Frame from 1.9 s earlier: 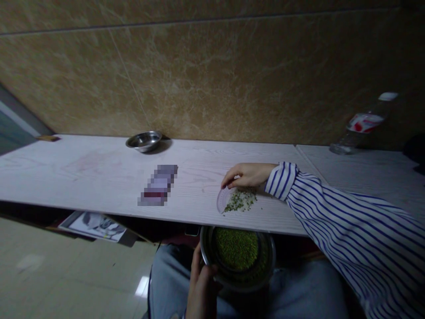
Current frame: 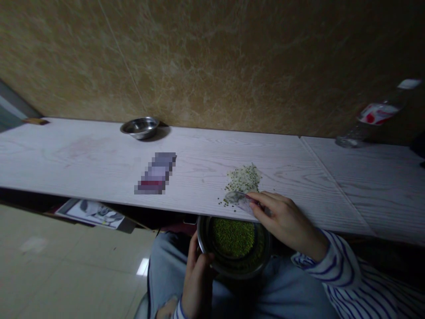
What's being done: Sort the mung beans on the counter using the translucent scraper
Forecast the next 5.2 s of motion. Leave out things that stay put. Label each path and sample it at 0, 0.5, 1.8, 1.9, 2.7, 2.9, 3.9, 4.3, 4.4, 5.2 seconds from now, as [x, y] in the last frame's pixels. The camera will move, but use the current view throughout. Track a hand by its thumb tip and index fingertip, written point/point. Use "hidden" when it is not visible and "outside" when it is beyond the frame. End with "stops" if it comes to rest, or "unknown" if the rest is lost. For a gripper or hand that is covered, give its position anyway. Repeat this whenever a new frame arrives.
translucent plastic scraper: [239, 199] [239, 201] [227, 200] [227, 197] [227, 208] [238, 215] [285, 195] [273, 206] [271, 208] [259, 203]
steel bowl of mung beans: [234, 245] [234, 244] [223, 244] [220, 243] [226, 249] [231, 253] [253, 261] [256, 260] [256, 260] [246, 258]
left hand: [210, 249]/[203, 226] [210, 249]/[203, 225] [199, 249]/[192, 226] [197, 249]/[191, 226] [200, 255]/[195, 230] [204, 258]/[199, 234] [226, 260]/[218, 232] [226, 259]/[221, 231] [227, 259]/[221, 231] [218, 260]/[214, 234]
right hand: [252, 202]/[242, 197] [253, 204]/[243, 199] [240, 201]/[232, 195] [240, 199]/[231, 194] [240, 208]/[231, 202] [255, 215]/[246, 209] [296, 196]/[290, 192] [285, 206]/[278, 201] [284, 209]/[276, 204] [269, 204]/[260, 198]

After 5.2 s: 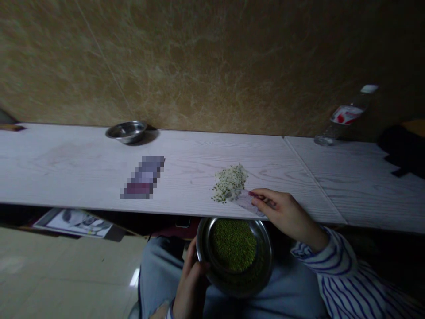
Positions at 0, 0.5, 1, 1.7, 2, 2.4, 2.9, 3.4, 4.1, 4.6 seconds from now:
translucent plastic scraper: [244, 200] [215, 194] [222, 181] [230, 188] [231, 191] [233, 193] [230, 192] [229, 195] [230, 189] [230, 188]
right hand: [252, 200]/[245, 196] [226, 194]/[219, 189] [232, 180]/[226, 176] [240, 188]/[233, 185] [243, 192]/[236, 188] [246, 193]/[238, 190] [244, 193]/[236, 190] [241, 194]/[234, 191] [241, 191]/[234, 187] [240, 189]/[233, 186]

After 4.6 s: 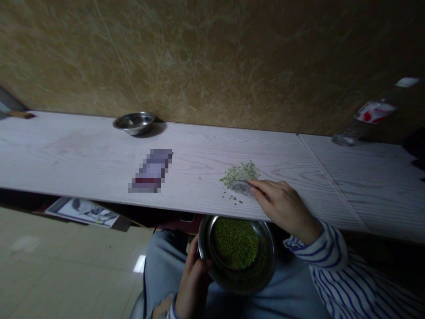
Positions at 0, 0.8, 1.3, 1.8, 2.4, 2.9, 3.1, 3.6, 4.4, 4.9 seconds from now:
translucent plastic scraper: [242, 187] [237, 189] [232, 192] [232, 188] [225, 208] [242, 201] [256, 196] [275, 186] [249, 185] [248, 173]
steel bowl of mung beans: [236, 252] [235, 251] [230, 249] [229, 248] [230, 249] [232, 261] [231, 258] [236, 258] [239, 255] [241, 255]
left hand: [208, 255]/[205, 231] [207, 256]/[204, 232] [204, 254]/[200, 230] [202, 252]/[197, 226] [203, 253]/[199, 226] [200, 264]/[199, 240] [205, 261]/[203, 241] [207, 261]/[206, 238] [210, 256]/[208, 237] [211, 256]/[208, 232]
right hand: [253, 189]/[245, 185] [250, 191]/[242, 186] [245, 190]/[236, 186] [244, 189]/[235, 183] [237, 204]/[226, 200] [256, 199]/[246, 193] [266, 196]/[258, 189] [284, 187]/[278, 182] [260, 182]/[251, 178] [258, 171]/[250, 167]

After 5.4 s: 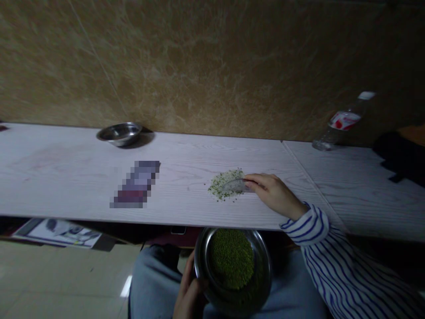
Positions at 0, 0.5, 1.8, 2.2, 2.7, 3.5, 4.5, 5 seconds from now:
translucent plastic scraper: [235, 186] [231, 170] [218, 196] [228, 200] [239, 195] [232, 215] [243, 215] [240, 216]
left hand: [204, 271]/[200, 248] [198, 273]/[194, 250] [195, 276]/[194, 247] [199, 275]/[197, 246] [200, 275]/[198, 247] [202, 273]/[197, 246] stops
right hand: [247, 182]/[239, 179] [239, 170]/[234, 166] [227, 183]/[221, 190] [240, 188]/[230, 194] [243, 200]/[234, 199] [248, 212]/[240, 210] [263, 215]/[252, 213] [259, 218]/[249, 214]

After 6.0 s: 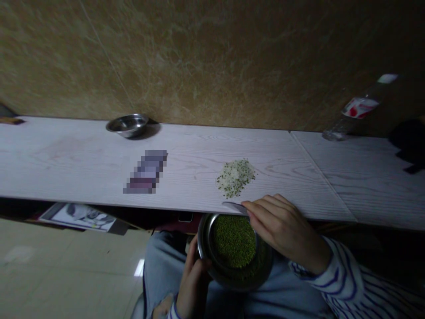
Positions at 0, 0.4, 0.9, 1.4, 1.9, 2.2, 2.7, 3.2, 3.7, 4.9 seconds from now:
translucent plastic scraper: [235, 208] [248, 196] [240, 198] [248, 189] [247, 194] [246, 200] [246, 195] [240, 195] [232, 196] [256, 202]
steel bowl of mung beans: [235, 249] [235, 249] [234, 249] [234, 250] [235, 249] [233, 247] [233, 248] [231, 247] [224, 244] [235, 258]
left hand: [207, 254]/[203, 232] [207, 254]/[204, 232] [206, 254]/[202, 230] [206, 254]/[204, 231] [208, 253]/[206, 232] [206, 253]/[203, 230] [205, 254]/[201, 230] [204, 252]/[202, 230] [198, 250]/[193, 224] [207, 267]/[204, 241]
right hand: [249, 212]/[241, 207] [261, 199]/[252, 193] [252, 201]/[244, 196] [260, 192]/[252, 186] [261, 197]/[251, 192] [261, 204]/[251, 198] [260, 197]/[250, 192] [253, 197]/[243, 192] [246, 198]/[235, 192] [274, 204]/[263, 199]

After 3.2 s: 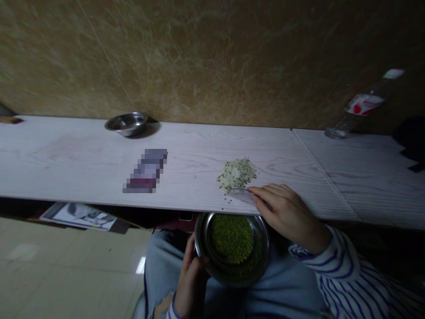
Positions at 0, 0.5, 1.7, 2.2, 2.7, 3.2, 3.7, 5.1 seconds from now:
translucent plastic scraper: [241, 195] [233, 196] [257, 202] [272, 197] [276, 189] [270, 185] [255, 151] [246, 167]
steel bowl of mung beans: [232, 246] [225, 244] [236, 258] [240, 260] [234, 251] [238, 250] [242, 248] [249, 247]
left hand: [205, 251]/[203, 229] [199, 250]/[194, 224] [208, 267]/[205, 240] [209, 259]/[208, 238] [208, 253]/[203, 232] [211, 258]/[207, 234] [214, 253]/[209, 234] [223, 253]/[217, 234]
right hand: [255, 197]/[245, 191] [248, 197]/[237, 192] [276, 204]/[265, 198] [291, 200]/[279, 192] [292, 192]/[285, 182] [280, 189]/[277, 181] [264, 155]/[261, 147] [256, 167]/[248, 163]

